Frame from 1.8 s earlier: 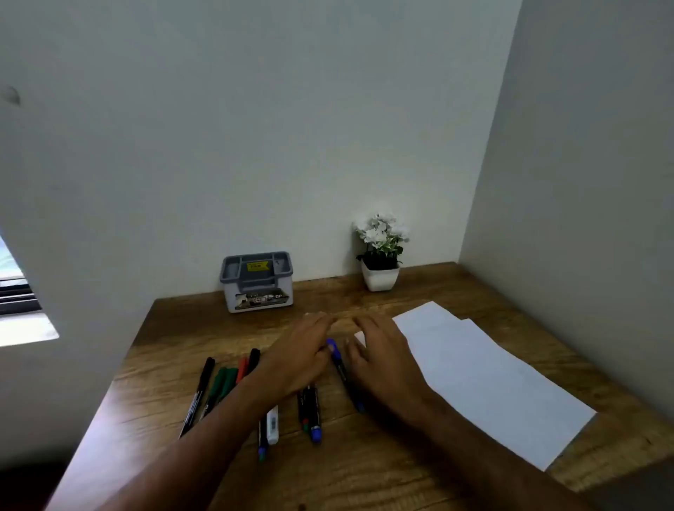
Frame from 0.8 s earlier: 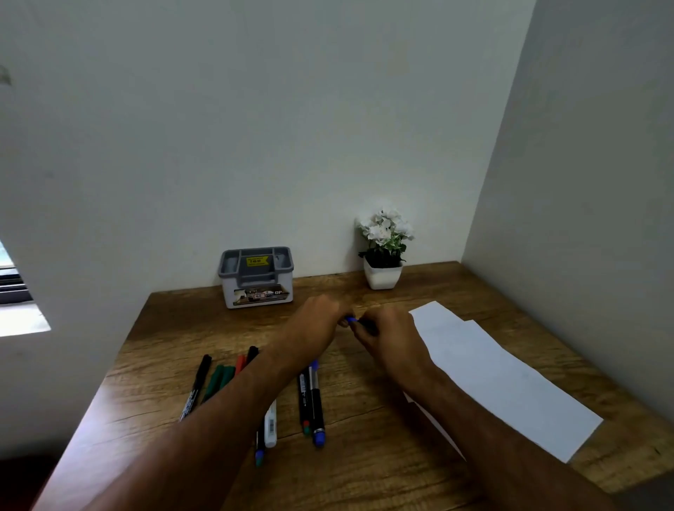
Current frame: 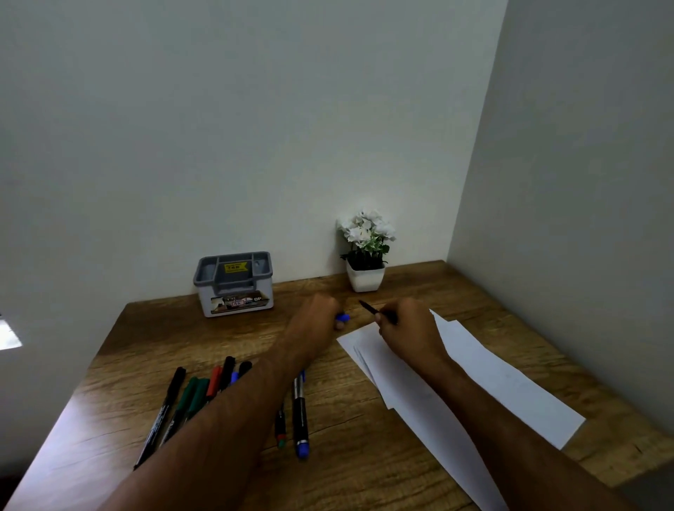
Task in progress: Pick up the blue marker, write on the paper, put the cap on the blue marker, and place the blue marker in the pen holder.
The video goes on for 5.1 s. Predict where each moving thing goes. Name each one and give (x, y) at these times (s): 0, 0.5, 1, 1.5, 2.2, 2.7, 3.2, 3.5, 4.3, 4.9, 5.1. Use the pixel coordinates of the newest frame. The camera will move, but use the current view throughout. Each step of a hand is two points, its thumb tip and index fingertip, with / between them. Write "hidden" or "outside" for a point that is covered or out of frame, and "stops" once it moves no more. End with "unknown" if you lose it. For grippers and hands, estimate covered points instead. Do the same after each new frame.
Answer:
thin blue marker: (381, 313) (420, 310) (412, 353) (424, 316) (404, 344) (401, 347) (404, 348) (403, 346) (405, 344) (415, 336) (414, 334)
left hand: (343, 321)/(336, 322) (354, 332)/(355, 324) (376, 370)/(349, 332) (374, 373)/(341, 333) (373, 372)/(338, 331) (375, 376)/(335, 333) (373, 380)/(336, 333) (374, 378)/(335, 333) (374, 376)/(334, 332) (374, 373)/(334, 329) (374, 369)/(335, 327)
right hand: (376, 315)/(376, 316) (417, 309)/(408, 293) (389, 360)/(389, 340) (405, 312)/(395, 306) (371, 353)/(375, 346) (368, 362)/(374, 356) (374, 363)/(379, 355) (371, 360)/(375, 353) (376, 353)/(380, 348) (389, 342)/(383, 336) (387, 339)/(386, 336)

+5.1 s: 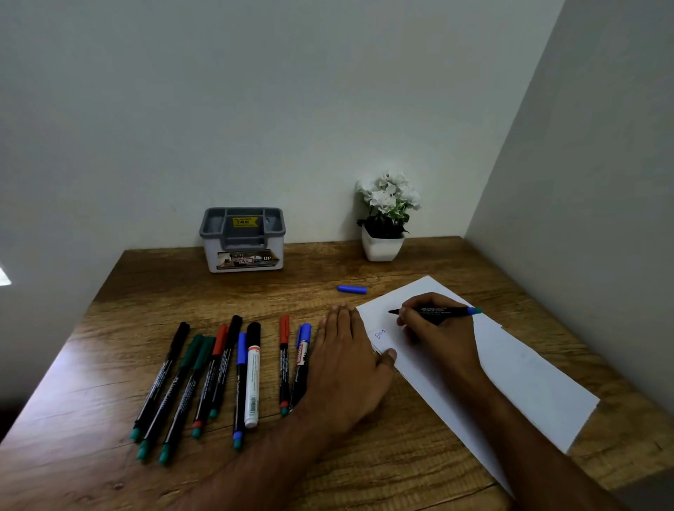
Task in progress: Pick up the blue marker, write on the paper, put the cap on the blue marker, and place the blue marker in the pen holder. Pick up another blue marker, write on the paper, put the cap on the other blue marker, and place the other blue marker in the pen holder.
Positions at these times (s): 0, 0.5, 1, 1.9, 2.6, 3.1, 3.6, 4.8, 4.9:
thin blue marker: (436, 311) (427, 277) (420, 277) (414, 258) (300, 227) (272, 206) (278, 224) stops
thin blue marker cap: (352, 289) (360, 290) (359, 289) (376, 262) (295, 200) (270, 186) (281, 213) stops
thick blue marker: (301, 366) (301, 366) (301, 366) (301, 366) (301, 366) (301, 366) (301, 366) (338, 310) (350, 302)
thick blue marker cap: (305, 333) (305, 333) (305, 333) (305, 333) (305, 333) (305, 333) (305, 333) (318, 298) (325, 290)
left hand: (392, 343)/(351, 296) (351, 299)/(355, 281) (357, 290)/(356, 288) (371, 262)/(374, 263) (302, 212)/(299, 199) (270, 196)/(272, 191) (267, 220)/(272, 206) (319, 301)/(331, 297) (329, 296)/(340, 290)
right hand: (405, 313)/(404, 309) (408, 271)/(398, 274) (407, 271)/(405, 277) (387, 252)/(385, 258) (301, 237)/(298, 225) (298, 234)/(297, 219) (305, 245)/(303, 232) (327, 312)/(334, 310) (336, 300)/(335, 302)

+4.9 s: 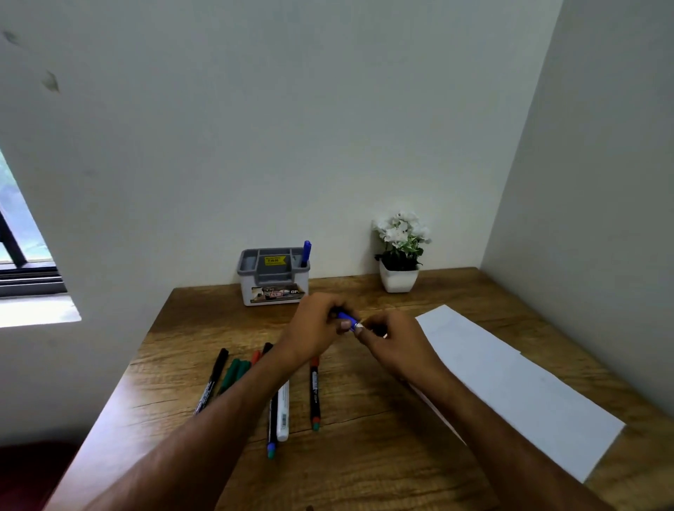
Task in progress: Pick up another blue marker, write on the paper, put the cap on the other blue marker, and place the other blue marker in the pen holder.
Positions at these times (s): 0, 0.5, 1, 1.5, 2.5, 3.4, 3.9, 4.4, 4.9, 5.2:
thick blue marker: (369, 329) (414, 320) (440, 340) (468, 320) (443, 343) (448, 339) (449, 338) (459, 321) (442, 314) (421, 319)
thick blue marker cap: (345, 317) (361, 314) (370, 332) (362, 334) (362, 334) (362, 334) (362, 334) (362, 334) (366, 337) (364, 331)
left hand: (349, 322)/(359, 317) (366, 320)/(367, 308) (370, 322)/(370, 311) (419, 371)/(395, 329) (419, 373)/(395, 329) (417, 372)/(394, 329) (418, 372)/(396, 329) (418, 366)/(396, 333) (361, 343)/(367, 337) (358, 332)/(367, 327)
right hand: (355, 326)/(355, 328) (398, 313)/(396, 331) (426, 315)/(415, 309) (436, 319)/(435, 319) (418, 350)/(419, 346) (421, 346)/(425, 343) (424, 344)/(428, 345) (430, 322)/(434, 319) (436, 309)/(426, 309) (418, 325)/(416, 312)

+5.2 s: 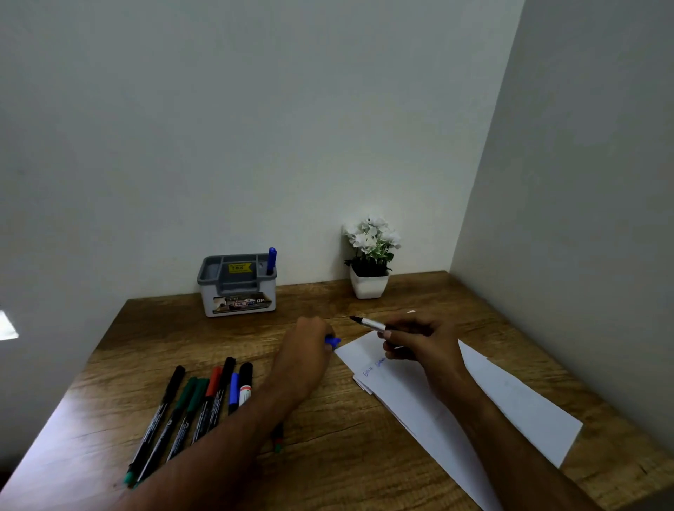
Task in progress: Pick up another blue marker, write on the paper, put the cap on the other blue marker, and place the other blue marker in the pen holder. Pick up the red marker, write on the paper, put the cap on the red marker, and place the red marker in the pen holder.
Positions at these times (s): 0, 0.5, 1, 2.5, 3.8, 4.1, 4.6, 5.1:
thick blue marker: (388, 329) (378, 333) (374, 319) (241, 271) (250, 282) stops
thick blue marker cap: (332, 341) (336, 325) (343, 317) (241, 262) (249, 269) stops
thin red marker: (277, 437) (277, 437) (277, 437) (277, 437) (277, 437) (280, 415) (321, 348) (342, 345)
red marker cap: (279, 368) (279, 368) (279, 368) (279, 368) (279, 368) (284, 367) (301, 341) (318, 337)
left hand: (327, 341)/(336, 336) (333, 325)/(346, 320) (334, 313)/(349, 309) (236, 274)/(242, 256) (269, 351)/(291, 333) (268, 364)/(294, 345) (307, 345)/(315, 336) (316, 336)/(326, 330)
right hand: (387, 334)/(384, 320) (378, 337)/(374, 324) (377, 318)/(371, 315) (265, 277)/(262, 265) (282, 357)/(290, 355) (277, 380)/(289, 368) (306, 348)/(310, 354) (322, 343)/(340, 366)

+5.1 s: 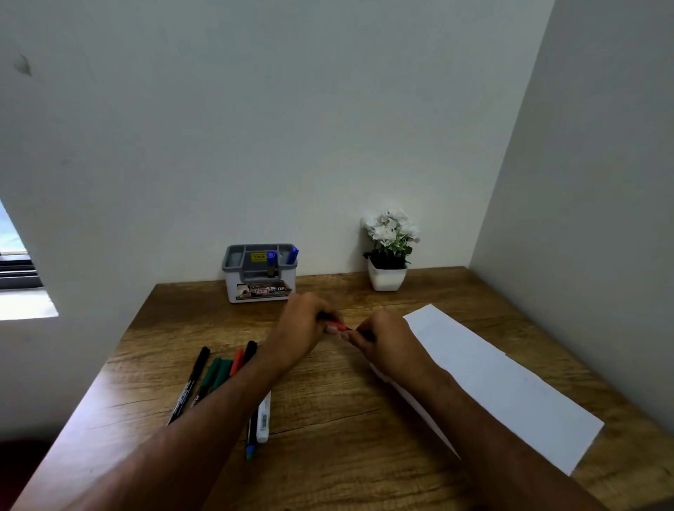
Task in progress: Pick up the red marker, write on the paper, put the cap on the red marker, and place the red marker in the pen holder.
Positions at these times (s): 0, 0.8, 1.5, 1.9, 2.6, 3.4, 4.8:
thin red marker: (361, 333) (430, 304) (441, 334) (441, 334) (444, 334) (449, 331) (385, 316)
left hand: (335, 325)/(344, 319) (359, 323)/(360, 312) (405, 374)/(397, 331) (406, 375)/(397, 332) (406, 375)/(397, 332) (405, 374)/(395, 332) (327, 318)/(337, 315)
right hand: (341, 331)/(357, 354) (426, 307)/(415, 289) (417, 340)/(416, 337) (413, 340)/(413, 340) (416, 337)/(414, 338) (423, 334)/(422, 335) (378, 316)/(375, 313)

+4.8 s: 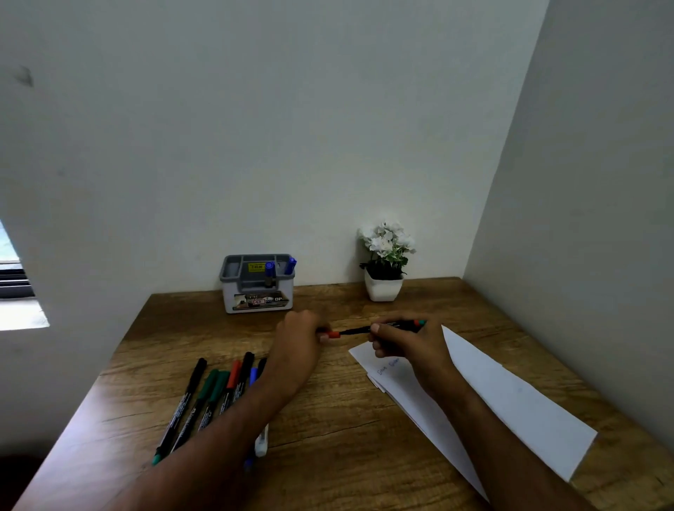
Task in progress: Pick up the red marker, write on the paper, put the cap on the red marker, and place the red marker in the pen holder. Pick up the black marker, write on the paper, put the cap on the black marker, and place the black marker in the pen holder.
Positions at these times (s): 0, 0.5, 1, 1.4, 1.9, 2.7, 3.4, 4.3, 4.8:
thin red marker: (383, 327) (372, 318) (313, 316) (257, 281) (249, 273) (260, 284) stops
red marker cap: (332, 335) (333, 326) (281, 309) (244, 268) (249, 259) (260, 277) stops
white-barreled black marker: (261, 439) (261, 439) (261, 439) (261, 439) (261, 439) (261, 439) (275, 416) (334, 343) (361, 337)
black marker cap: (262, 365) (262, 365) (262, 365) (262, 365) (262, 365) (262, 365) (268, 372) (308, 330) (312, 330)
left hand: (324, 329)/(334, 326) (328, 325)/(336, 334) (276, 306)/(283, 299) (254, 276)/(253, 264) (246, 269)/(256, 258) (255, 306)/(258, 291) (263, 358)/(284, 345) (312, 338)/(327, 329) (317, 336)/(325, 326)
right hand: (376, 327)/(373, 323) (356, 317)/(355, 321) (315, 317)/(312, 308) (262, 292)/(260, 280) (278, 295)/(276, 285) (284, 324)/(280, 317) (265, 380)/(278, 376) (316, 341)/(325, 362) (345, 333)/(363, 362)

